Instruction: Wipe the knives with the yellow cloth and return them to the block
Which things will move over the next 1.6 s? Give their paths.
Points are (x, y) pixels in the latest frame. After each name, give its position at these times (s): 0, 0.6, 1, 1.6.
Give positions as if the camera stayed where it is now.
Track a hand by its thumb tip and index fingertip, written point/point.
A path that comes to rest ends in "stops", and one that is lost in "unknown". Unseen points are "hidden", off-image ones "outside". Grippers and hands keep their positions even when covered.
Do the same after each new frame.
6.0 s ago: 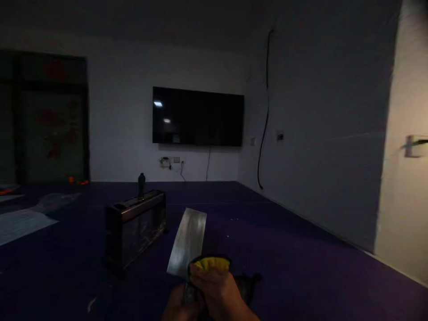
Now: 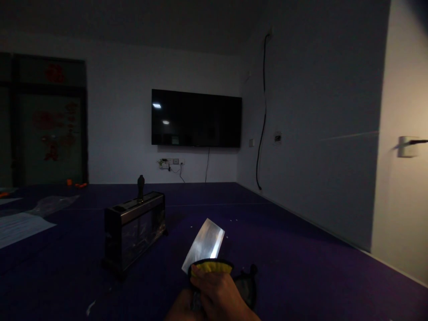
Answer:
left hand: (209, 313)/(211, 307) (209, 314)/(212, 317) (208, 314)/(211, 314) (210, 320)/(209, 313)
right hand: (206, 297)/(188, 286) (207, 298)/(187, 285) (207, 300)/(187, 285) (211, 284)/(194, 271)

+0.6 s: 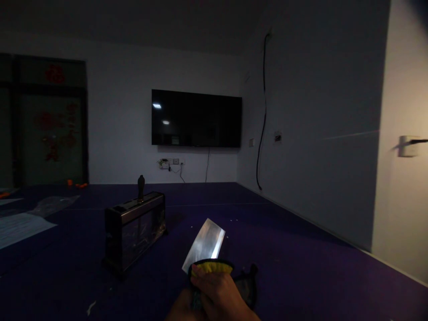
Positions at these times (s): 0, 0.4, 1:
right hand: (207, 298)/(187, 285) (208, 300)/(187, 285) (212, 284)/(194, 271)

